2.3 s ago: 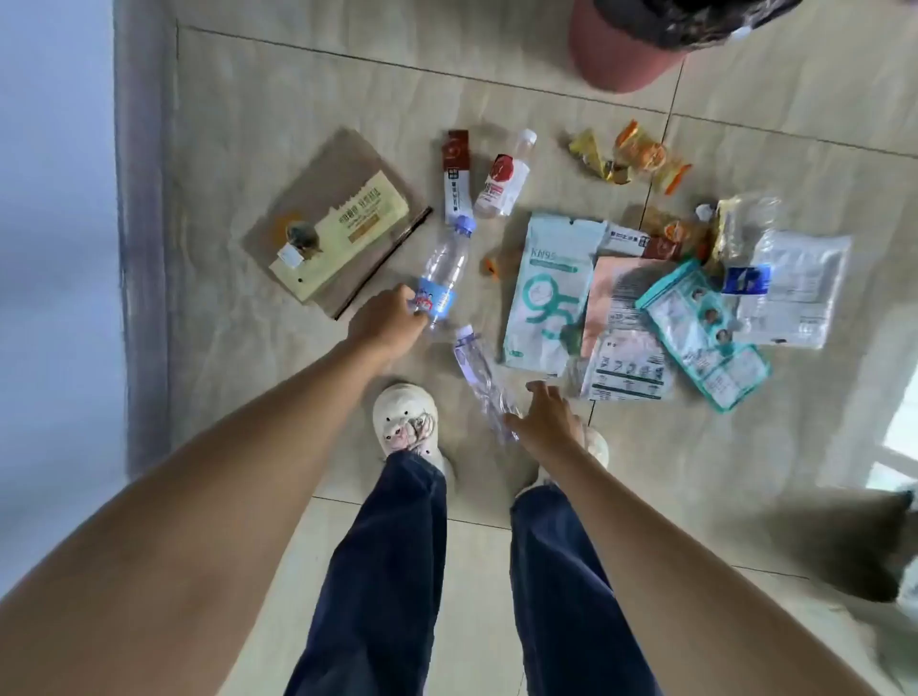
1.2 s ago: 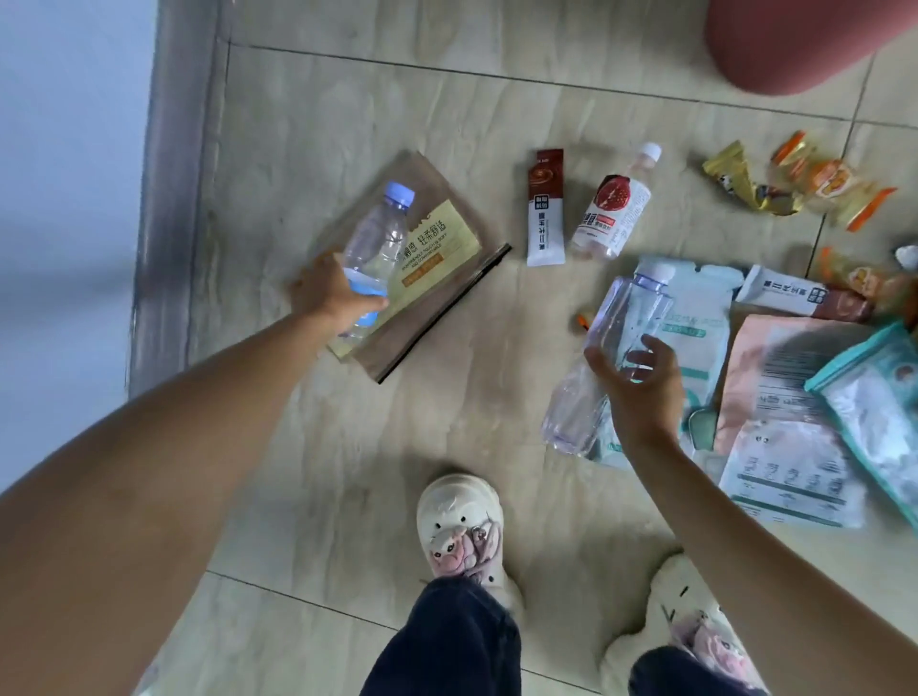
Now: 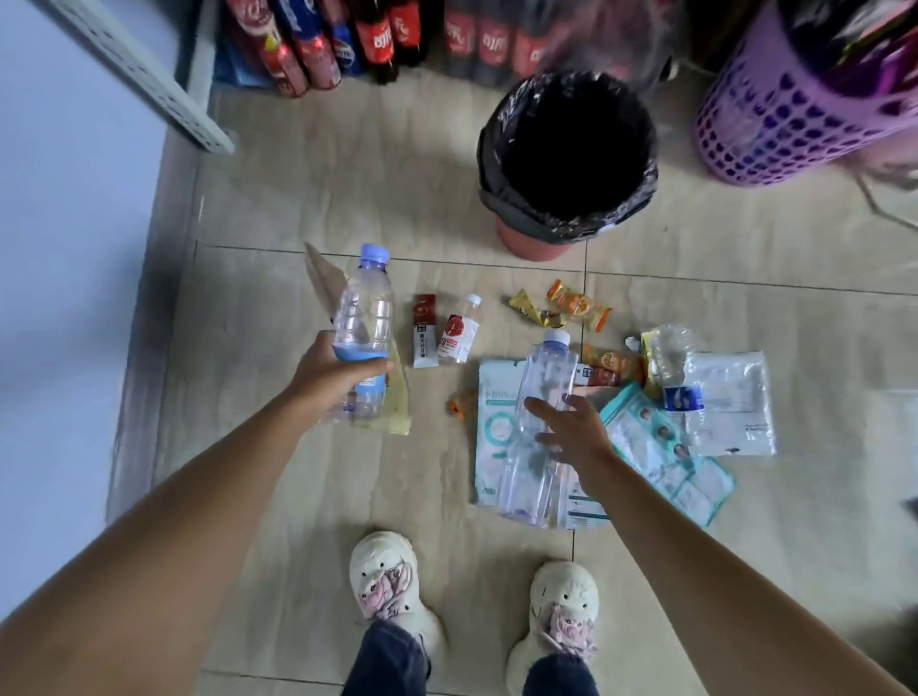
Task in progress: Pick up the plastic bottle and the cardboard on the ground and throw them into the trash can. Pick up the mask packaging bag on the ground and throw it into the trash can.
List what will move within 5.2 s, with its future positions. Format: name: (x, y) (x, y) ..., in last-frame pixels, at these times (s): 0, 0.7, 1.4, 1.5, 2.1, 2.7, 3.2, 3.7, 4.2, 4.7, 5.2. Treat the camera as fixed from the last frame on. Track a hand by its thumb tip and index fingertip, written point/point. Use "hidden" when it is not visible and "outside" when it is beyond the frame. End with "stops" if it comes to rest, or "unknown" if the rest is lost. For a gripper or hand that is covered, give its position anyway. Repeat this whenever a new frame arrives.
water bottle with blue cap and light blue label: (364, 330) (522, 179) (579, 136) stops
clear unlabeled plastic bottle: (538, 426) (608, 247) (536, 158) stops
brown paper bag with yellow label: (376, 366) (567, 208) (552, 187) stops
pale blue KN95 mask bag: (501, 431) (501, 431) (501, 431) (501, 431) (501, 431) (518, 421) (539, 422) (541, 418) (503, 417) (430, 452) (490, 384)
teal mask bag with cartoon faces: (667, 455) (667, 455) (667, 455) (667, 455) (667, 455) (644, 444) (596, 444) (590, 442) (541, 369) (468, 413) (485, 440)
pink mask bag: (578, 420) (578, 420) (578, 420) (578, 420) (578, 420) (578, 420) (562, 441) (550, 434) (504, 385) (429, 406) (503, 466)
white mask bag with instruction diagrams: (585, 502) (585, 502) (585, 502) (585, 502) (585, 502) (585, 502) (585, 502) (585, 502) (585, 502) (579, 497) (611, 455)
left hand: (392, 364)/(367, 348) (587, 145)/(531, 157) (520, 139)/(505, 155) (512, 177)/(499, 174) (503, 434)/(473, 416) (515, 424)/(491, 419) (561, 425)/(539, 421) (574, 431)/(567, 425) (535, 375)/(531, 368) (458, 408)/(459, 400) (481, 430)/(479, 418)
right hand: (525, 397)/(553, 394) (632, 171)/(618, 208) (631, 153)/(618, 187) (625, 191)/(622, 211) (629, 431)/(638, 413) (635, 449)/(671, 427) (590, 434)/(628, 433) (588, 436)/(597, 442) (586, 428)/(600, 404) (572, 474)/(558, 442) (624, 430)/(618, 423)

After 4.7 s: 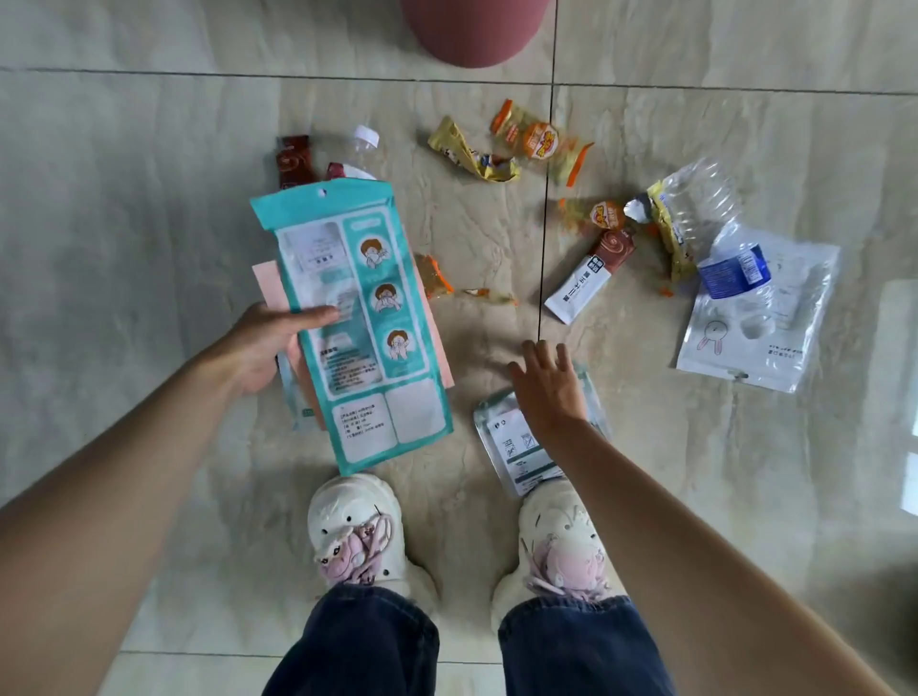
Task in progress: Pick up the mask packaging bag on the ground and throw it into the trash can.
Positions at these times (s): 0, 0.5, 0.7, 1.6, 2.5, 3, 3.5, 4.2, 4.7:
pale blue KN95 mask bag: (294, 387) (393, 278) (428, 246) (508, 113) (360, 247) outside outside outside hidden
teal mask bag with cartoon faces: (356, 324) (390, 363) (434, 332) (470, 229) (479, 180) outside outside outside outside
pink mask bag: (284, 316) (416, 399) (430, 384) (469, 287) (428, 66) hidden outside outside outside
white mask bag with instruction diagrams: (534, 433) (577, 376) (602, 350) (588, 289) (617, 236) outside outside outside outside
brown and white sachet: (590, 276) (590, 276) (578, 272) (566, 225) hidden hidden hidden hidden hidden
crumpled gold snack wrapper: (472, 152) (472, 152) (472, 152) (450, 139) hidden hidden hidden hidden hidden
orange and clear snack wrapper: (600, 215) (600, 215) (600, 215) (612, 194) hidden hidden hidden hidden hidden
orange and clear snack wrapper: (435, 277) (435, 277) hidden hidden hidden hidden hidden hidden outside
left hand: (337, 317)/(340, 305) (381, 349)/(379, 331) (423, 302)/(404, 277) (455, 205)/(433, 186) (459, 132)/(448, 128) unknown
right hand: (526, 402)/(509, 358) (600, 339)/(592, 328) (596, 299)/(582, 293) (586, 252)/(589, 216) (616, 230)/(632, 223) outside outside outside outside

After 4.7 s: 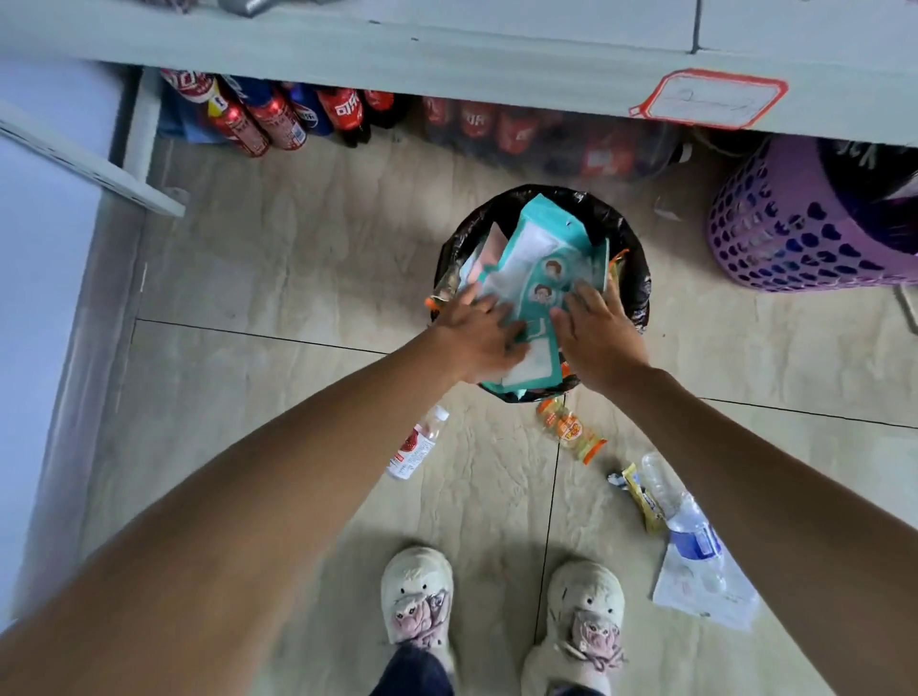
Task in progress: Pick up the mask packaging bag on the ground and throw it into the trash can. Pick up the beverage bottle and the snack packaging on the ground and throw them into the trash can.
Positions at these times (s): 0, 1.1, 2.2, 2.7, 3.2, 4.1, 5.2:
teal mask bag with cartoon faces: (536, 291) (513, 266) stops
pink mask bag: (491, 250) hidden (555, 328) (555, 328) (555, 328) (555, 328) hidden
white mask bag with instruction diagrams: (598, 273) (583, 301) (583, 301) (583, 301) (583, 301) (583, 301) hidden
small drink bottle with red and white label: (417, 443) (417, 443) (477, 479) (615, 491) (648, 518) (610, 503) (496, 293)
brown and white sachet: (381, 439) (381, 439) (455, 485) (592, 492) (589, 499) (583, 514) (464, 350)
orange and clear snack wrapper: (569, 429) (569, 429) (572, 469) (678, 518) (724, 545) (694, 531) (576, 283)
yellow snack wrapper: (640, 495) (640, 495) (640, 495) (640, 495) (642, 479) (620, 461) (444, 236)
clear bottle with dark blue label: (686, 522) (686, 522) (686, 522) (682, 499) (749, 558) (719, 558) (583, 315)
white translucent plastic pouch: (706, 581) (706, 581) (706, 581) (706, 581) (713, 571) (680, 534) (540, 349)
left hand: (523, 341)/(518, 318) (378, 402)/(383, 392) (499, 494)/(473, 467) (618, 521)/(597, 467) (633, 543)/(643, 482) (626, 535)/(598, 473) (514, 268)/(454, 240)
right hand: (559, 307)/(566, 288) (595, 456)/(600, 433) (588, 480)/(591, 478) (686, 530)/(703, 524) (725, 560)/(753, 564) (689, 545)/(715, 553) (557, 296)/(606, 249)

